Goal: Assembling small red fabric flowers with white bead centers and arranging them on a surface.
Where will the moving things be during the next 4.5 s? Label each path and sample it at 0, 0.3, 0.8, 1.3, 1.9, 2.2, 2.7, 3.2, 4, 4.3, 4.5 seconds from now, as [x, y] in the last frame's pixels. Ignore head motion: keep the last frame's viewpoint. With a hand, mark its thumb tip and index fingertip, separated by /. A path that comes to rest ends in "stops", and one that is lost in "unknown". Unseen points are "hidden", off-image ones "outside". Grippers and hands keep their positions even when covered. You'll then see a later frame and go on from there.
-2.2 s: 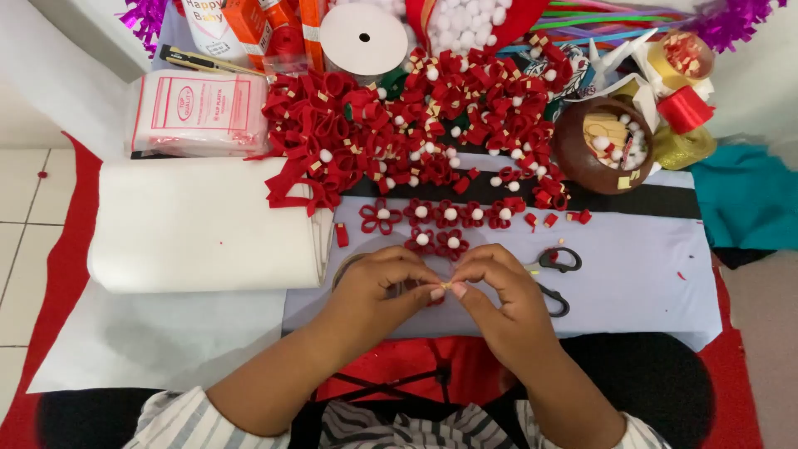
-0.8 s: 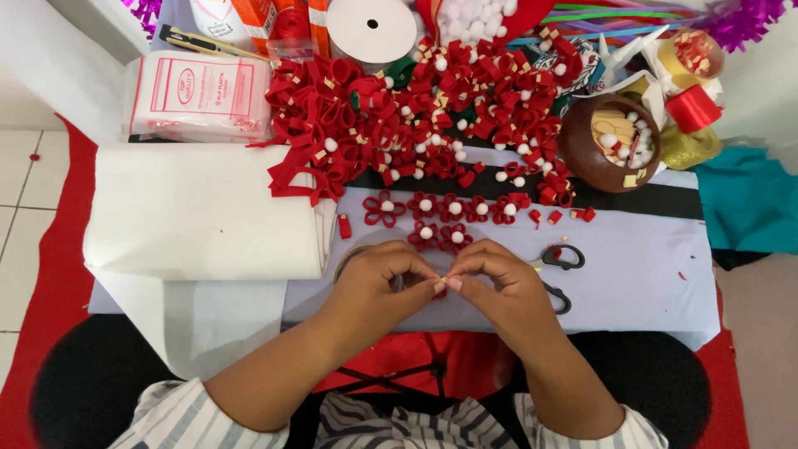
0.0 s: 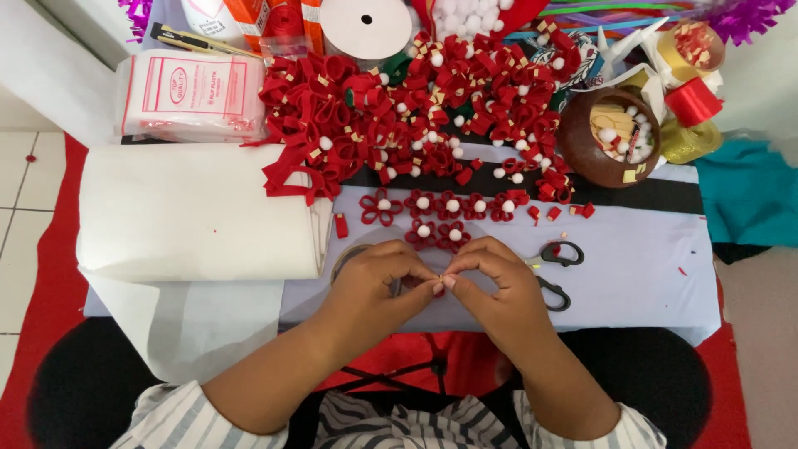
small yellow adhesive tape piece: [441, 278] [442, 277] hidden hidden [441, 273] [442, 276] [438, 269] stops
left hand: [434, 279]/[434, 279] [434, 282]/[437, 278] [435, 285]/[440, 280] [438, 290]/[444, 281] [426, 273]/[436, 276] stops
right hand: [447, 276]/[444, 278] [449, 271]/[453, 267] [443, 276]/[450, 261] [453, 270]/[460, 255] [457, 269]/[448, 260] [453, 270]/[443, 265] [658, 209]/[667, 191] [670, 144]/[669, 131] [619, 140]/[630, 134] [669, 120]/[672, 117] [679, 120]/[679, 115]

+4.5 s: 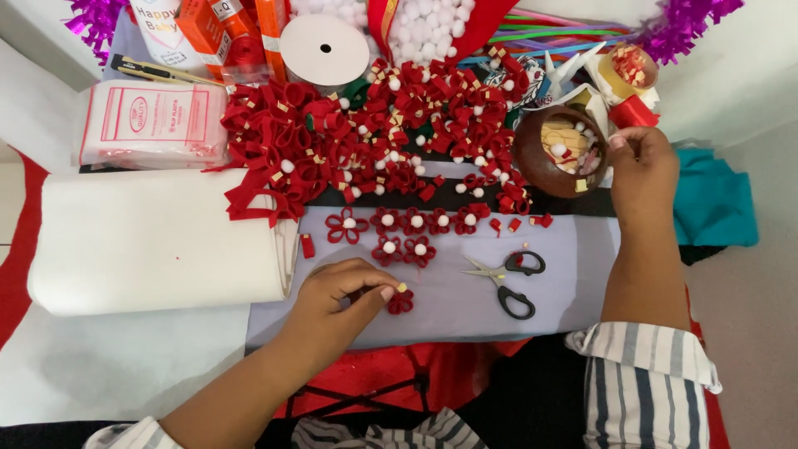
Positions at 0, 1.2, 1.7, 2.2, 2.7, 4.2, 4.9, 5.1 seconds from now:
left hand: [387, 294]/[399, 292] [393, 300]/[399, 300] [395, 303]/[404, 303] [394, 297]/[407, 299] [399, 305]/[416, 293] [398, 304]/[410, 283] [403, 302]/[412, 289] [402, 306]/[410, 272]
right hand: [618, 143]/[618, 138] [420, 302]/[418, 296] [417, 301]/[419, 298] [409, 296]/[409, 283] [417, 295]/[421, 284] [423, 312]/[423, 282] [421, 306]/[414, 289] [419, 308]/[413, 283]

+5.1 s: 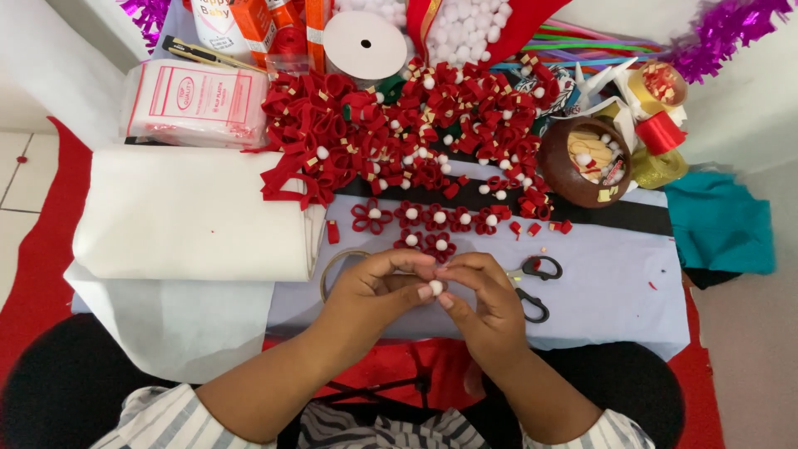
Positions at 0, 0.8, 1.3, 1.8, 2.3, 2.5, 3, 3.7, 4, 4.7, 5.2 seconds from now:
white pom-pom bead: [435, 287] [434, 288] [436, 284] [446, 287] [440, 290] [439, 291] [433, 291] [428, 289] [428, 289] [423, 290] [419, 290]
left hand: [424, 296]/[433, 264] [408, 269]/[418, 237] [400, 284]/[394, 285] [397, 289]/[391, 281] [400, 294]/[394, 279] [399, 291]/[393, 280] [399, 283]/[389, 282] [394, 277]/[387, 285] stops
right hand: [440, 299]/[436, 274] [434, 286]/[437, 282] [439, 287]/[436, 282] [447, 286]/[446, 284] [442, 289]/[439, 288] [441, 290]/[439, 290] [433, 292]/[432, 287] [431, 290]/[429, 286] [432, 289]/[429, 285] [425, 291]/[424, 286] [421, 291]/[419, 288]

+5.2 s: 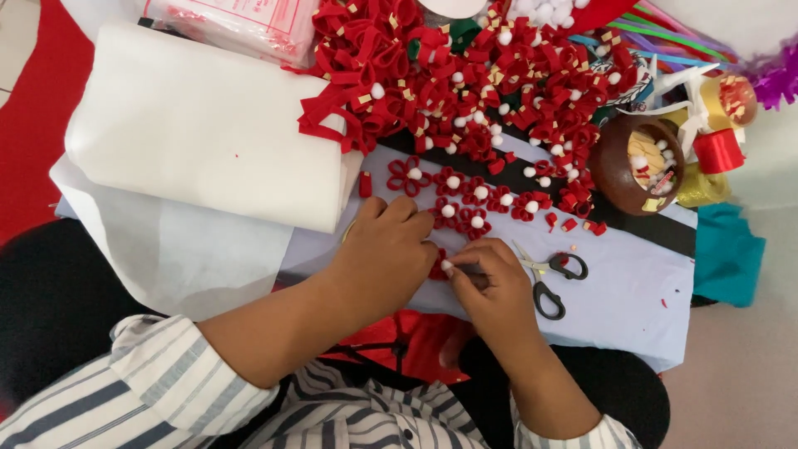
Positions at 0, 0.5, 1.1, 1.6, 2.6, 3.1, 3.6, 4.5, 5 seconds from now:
left hand: [423, 249]/[419, 252] [427, 248]/[419, 256] [438, 249]/[423, 257] [430, 279]/[446, 240] [435, 272]/[434, 255] [434, 270]/[434, 254] [443, 255]/[442, 249] [433, 266]/[435, 254] [433, 265]/[436, 253]
right hand: [448, 267]/[447, 263] [447, 267]/[447, 265] [482, 273]/[474, 249] [455, 295]/[450, 250] [452, 292]/[454, 254] [457, 291]/[458, 258] [472, 281]/[456, 248] [465, 287]/[459, 258] [466, 284]/[457, 259]

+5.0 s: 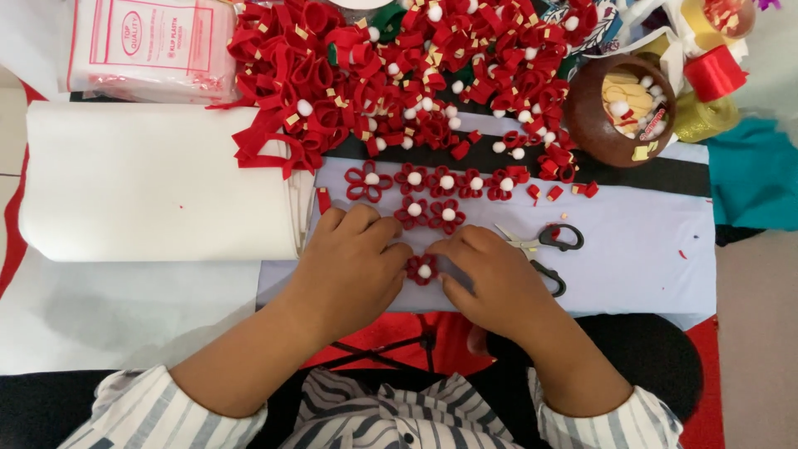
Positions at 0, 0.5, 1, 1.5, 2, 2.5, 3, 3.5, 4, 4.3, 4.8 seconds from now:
white pom-pom bead: [425, 271] [425, 271] [422, 268] [500, 211] [484, 212] stops
red looped fabric flower: [421, 269] [419, 269] [417, 266] [493, 211] [478, 212] stops
black-handled scissors: [540, 252] [540, 252] [540, 252] [540, 252] [541, 254] [542, 255] [552, 254] [560, 254] stops
small red fabric petal loop: hidden hidden hidden hidden hidden hidden hidden hidden hidden [540, 163] [579, 163]
left hand: [402, 263]/[401, 251] [400, 257]/[400, 251] [400, 266]/[399, 248] [393, 259]/[399, 246] [390, 257]/[398, 249] [384, 248]/[400, 241] [362, 221]/[380, 218] [370, 231]/[386, 227] [370, 224]/[376, 233] stops
right hand: [442, 274]/[430, 251] [443, 280]/[430, 246] [415, 273]/[427, 262] [497, 218]/[502, 206] [482, 218]/[487, 208] [535, 233]/[528, 222] [533, 246]/[542, 242] [554, 190]/[550, 184] [523, 189]/[526, 162] [543, 170]/[548, 157] [590, 162]/[585, 157]

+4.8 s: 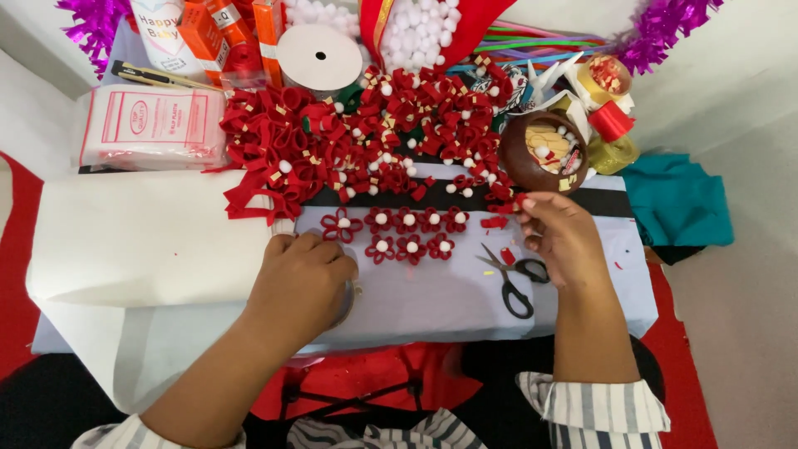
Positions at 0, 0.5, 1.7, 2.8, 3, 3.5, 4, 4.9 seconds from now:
small red fabric petal loop: [519, 202] [511, 223] [392, 302] [389, 305] [385, 302] [385, 302] [385, 302] hidden
small red fabric petal loop: hidden hidden hidden hidden hidden hidden [514, 195] [547, 209]
left hand: [341, 269]/[350, 276] [343, 270]/[351, 276] [374, 283]/[374, 293] [376, 292]/[380, 294] [370, 289]/[377, 291] [372, 290]/[381, 286] [375, 286]/[379, 287] [366, 287]/[358, 290]
right hand: [527, 201]/[523, 197] [518, 226]/[515, 234] [407, 305]/[406, 296] [401, 313]/[401, 304] [433, 282]/[431, 270] [496, 209]/[497, 203] [514, 198]/[521, 198] [554, 201]/[554, 202]

